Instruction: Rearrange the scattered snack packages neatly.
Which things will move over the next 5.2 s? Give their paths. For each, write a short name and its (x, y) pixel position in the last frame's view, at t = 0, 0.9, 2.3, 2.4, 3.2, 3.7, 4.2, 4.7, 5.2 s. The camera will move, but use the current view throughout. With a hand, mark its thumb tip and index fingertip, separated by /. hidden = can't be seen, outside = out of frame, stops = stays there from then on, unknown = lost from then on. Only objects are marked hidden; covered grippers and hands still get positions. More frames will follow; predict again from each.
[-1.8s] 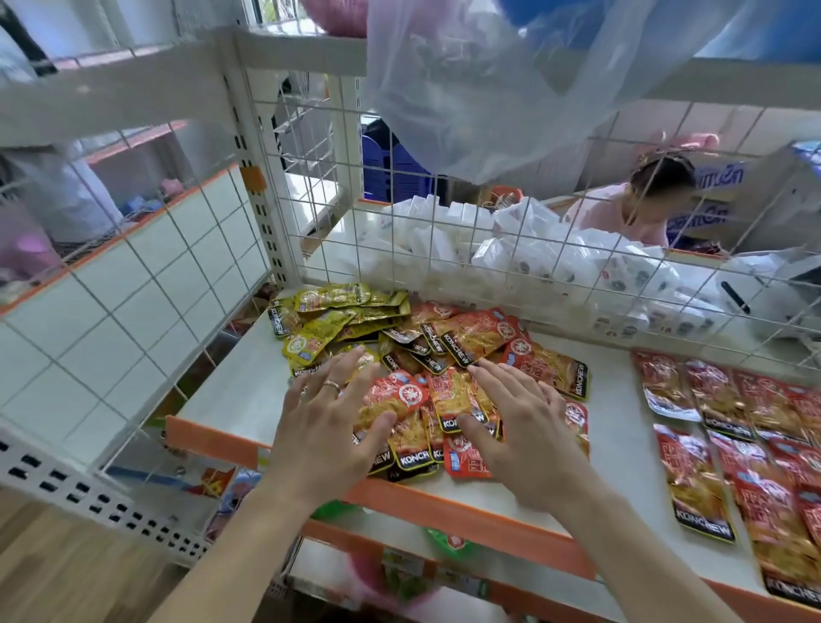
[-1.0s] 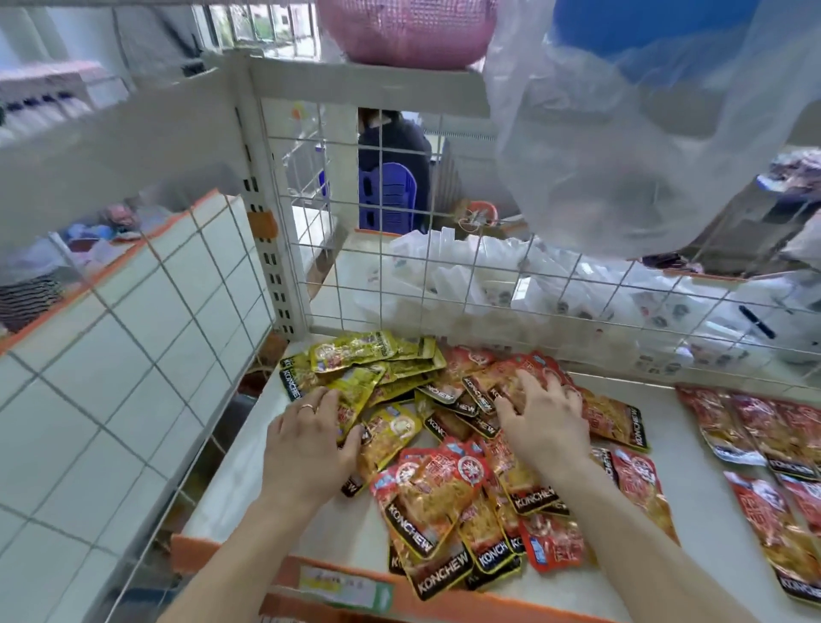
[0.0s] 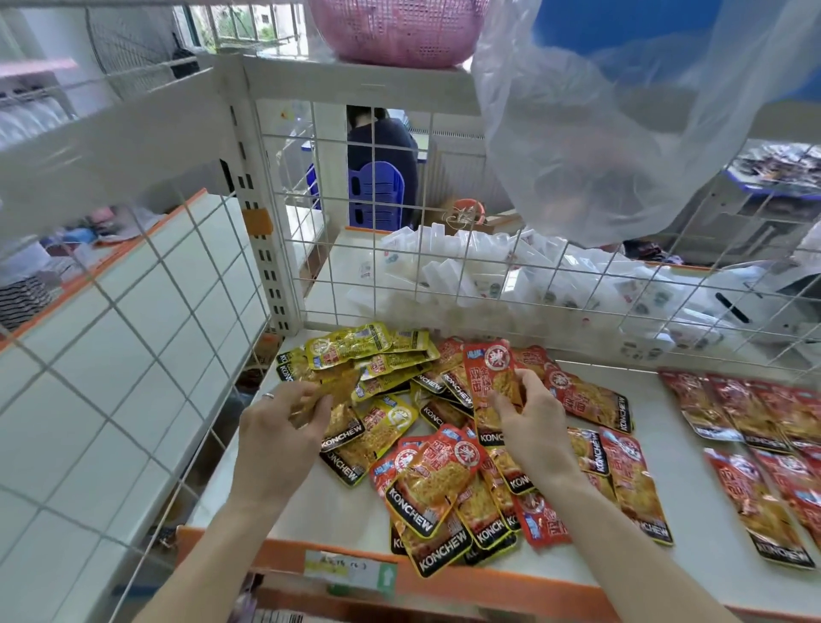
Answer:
yellow Konchew snack packet: (326, 388) (453, 407) (784, 592) (774, 565) (732, 508) (760, 518) (743, 519) (750, 524) outside
red Konchew snack packet: (491, 389) (574, 461) outside (810, 595) (784, 538) (768, 543) (780, 542) (777, 540) outside
left hand: (327, 402)/(327, 399) (460, 416)/(462, 393) (766, 603)/(778, 580) (750, 576)/(767, 555) (723, 524)/(726, 499) (748, 531)/(753, 505) (736, 533)/(733, 505) (747, 540)/(740, 512) outside
right hand: (484, 393)/(501, 374) (590, 460)/(594, 444) outside outside (818, 531)/(810, 522) (807, 535)/(796, 506) (785, 543)/(780, 499) (780, 561)/(762, 509) outside

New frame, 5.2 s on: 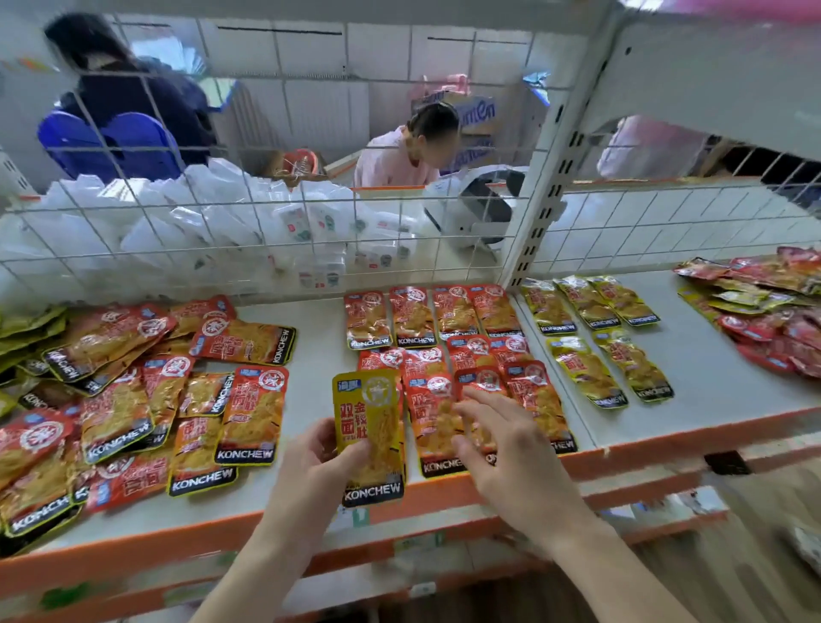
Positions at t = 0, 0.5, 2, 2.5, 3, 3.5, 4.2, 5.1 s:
yellow Konchew snack packet: (369, 437) (606, 452) (695, 354) (678, 355) (684, 349) (679, 355) stops
left hand: (367, 447)/(373, 428) (612, 460)/(614, 440) (696, 349)/(690, 351) (683, 346)/(650, 348) (718, 377)/(684, 355) (715, 377)/(672, 359) (810, 354)/(760, 327) outside
right hand: (451, 438)/(448, 398) (704, 447)/(689, 401) (774, 352)/(753, 318) (765, 339)/(745, 308) (759, 341)/(739, 311) (767, 350)/(746, 318) outside outside

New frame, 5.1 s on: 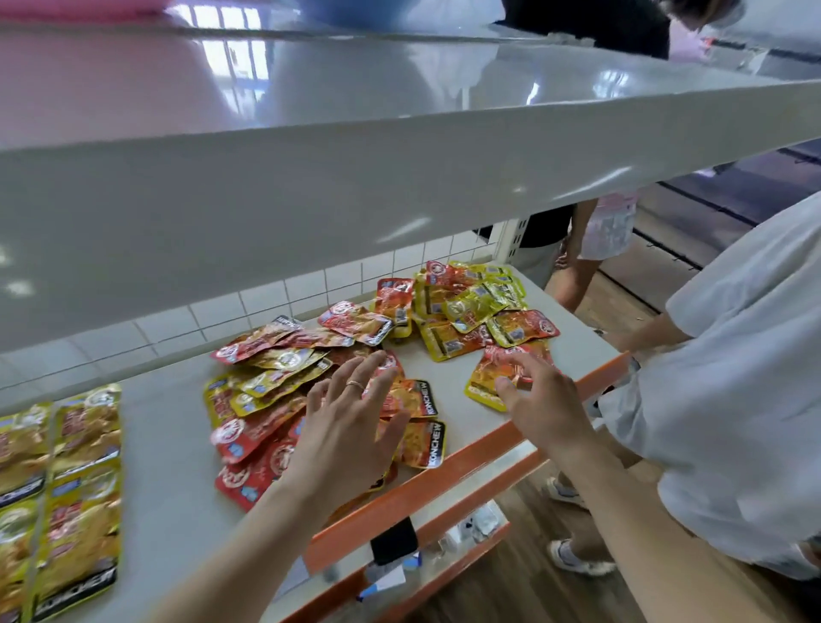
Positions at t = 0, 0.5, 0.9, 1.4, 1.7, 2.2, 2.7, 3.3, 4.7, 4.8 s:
yellow Konchew snack packet: (472, 306) (472, 306) (472, 306) (481, 310) (468, 304) (391, 323) (273, 439) outside outside outside
red Konchew snack packet: (494, 379) (494, 379) (493, 380) (487, 383) (489, 384) (484, 369) (403, 400) (178, 535) outside outside
left hand: (405, 411)/(397, 371) (482, 341)/(472, 307) (478, 314)/(465, 294) (461, 314)/(474, 283) (455, 314)/(457, 298) (396, 332)/(397, 317) (245, 477)/(274, 446) outside outside outside
right hand: (498, 380)/(503, 354) (494, 368)/(513, 352) (498, 380)/(515, 351) (500, 381)/(505, 380) (500, 364)/(505, 377) (496, 349)/(474, 353) (404, 366)/(369, 381) (170, 524)/(176, 485) outside outside

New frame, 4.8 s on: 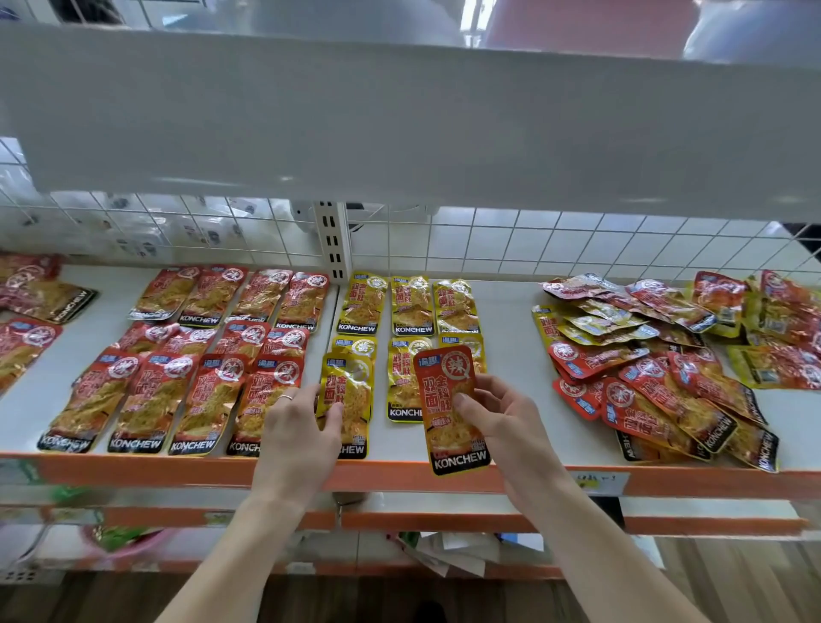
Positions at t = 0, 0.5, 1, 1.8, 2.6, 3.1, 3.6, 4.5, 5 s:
yellow Konchew snack packet: (344, 406) (347, 401) (351, 388) (355, 397) (347, 401) stops
red Konchew snack packet: (450, 409) (449, 410) (447, 411) (445, 416) (393, 410) (239, 426) (106, 439) (84, 330) (117, 303)
left hand: (338, 403)/(324, 387) (363, 416)/(355, 370) (367, 400)/(353, 358) (365, 405)/(355, 360) (331, 414)/(312, 372) (114, 449)/(115, 393) outside (11, 350)/(12, 310) (38, 308)/(52, 273)
right hand: (453, 397)/(451, 381) (452, 397)/(451, 381) (449, 399)/(450, 382) (447, 400)/(448, 384) (396, 396)/(399, 382) (230, 420)/(239, 401) (89, 438)/(97, 416) (79, 323)/(76, 298) (97, 289)/(122, 273)

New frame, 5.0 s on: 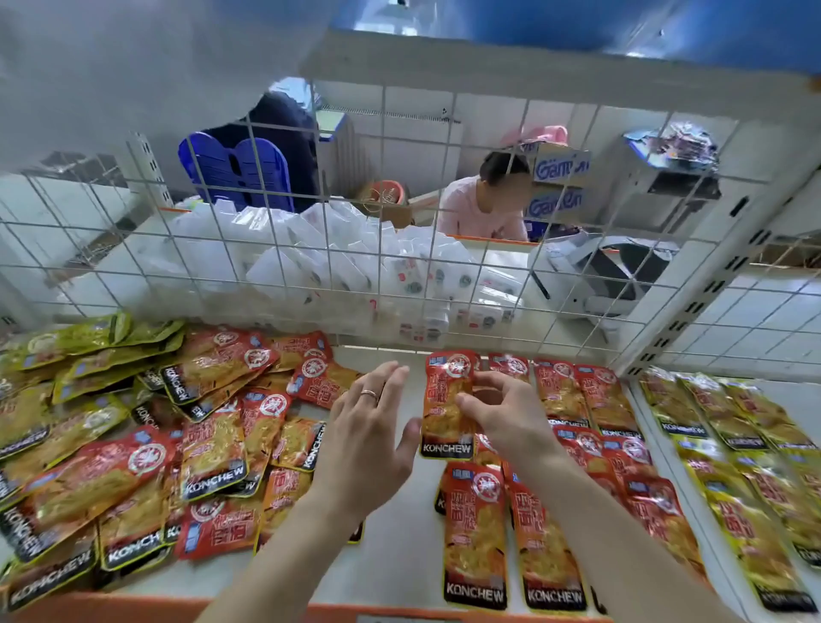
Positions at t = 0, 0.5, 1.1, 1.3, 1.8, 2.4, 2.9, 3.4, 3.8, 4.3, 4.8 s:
red Konchew snack packet: (449, 405) (421, 392) (416, 387) (419, 389) (421, 382) stops
red Konchew snack packet: (213, 452) (213, 452) (213, 452) (213, 452) (213, 452) (213, 452) (213, 452) (213, 452) (213, 452) (212, 448) (157, 437)
left hand: (416, 419)/(401, 372) (395, 401)/(387, 357) (409, 423)/(407, 389) (413, 422)/(408, 393) (415, 413)/(411, 386) (470, 516)/(449, 470) (471, 521)/(455, 472) (393, 502)/(371, 455) (285, 501)/(278, 449) (208, 493)/(220, 434) (148, 481)/(171, 431)
right hand: (455, 393)/(464, 373) (425, 375)/(437, 360) (422, 373)/(434, 372) (437, 376)/(437, 377) (464, 403)/(461, 376) (483, 463)/(476, 442) (481, 461)/(474, 425) (460, 459)/(449, 425) (361, 468)/(360, 421) (252, 481)/(284, 411) (185, 459)/(227, 403)

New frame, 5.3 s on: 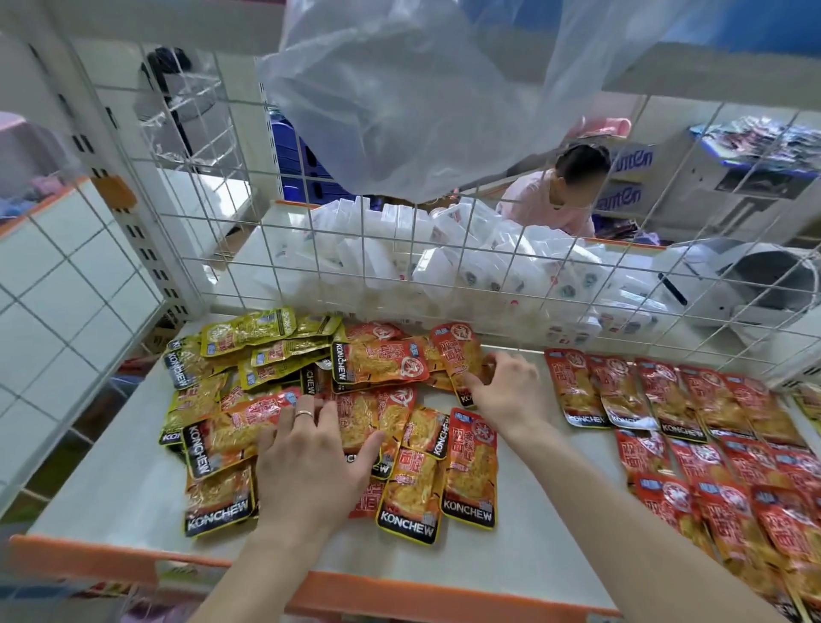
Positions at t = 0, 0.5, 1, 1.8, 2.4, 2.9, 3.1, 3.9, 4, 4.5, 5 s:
red Konchew snack packet: (355, 419) (351, 417) (336, 470) (517, 484) (612, 481) (615, 478) (610, 476) (614, 469) (615, 467) (609, 450) (609, 450)
red Konchew snack packet: (459, 361) (468, 359) (504, 393) (617, 487) (697, 494) (701, 495) (699, 496) (683, 517) (680, 524) (655, 543) (613, 530)
left hand: (380, 433)/(329, 424) (384, 423)/(320, 394) (340, 447)/(335, 439) (505, 464)/(502, 450) (594, 463)/(594, 453) (595, 461)/(601, 453) (593, 457)/(591, 450) (595, 444)/(576, 451) (594, 442)/(576, 452) (591, 442)/(574, 457) (570, 447)/(571, 459)
right hand: (459, 370)/(485, 361) (477, 368)/(476, 367) (526, 401)/(517, 396) (651, 489)/(645, 474) (737, 486)/(726, 471) (736, 490)/(743, 473) (733, 492)/(742, 476) (721, 513)/(715, 495) (718, 519)/(714, 503) (683, 534)/(695, 521) (642, 515)/(640, 491)

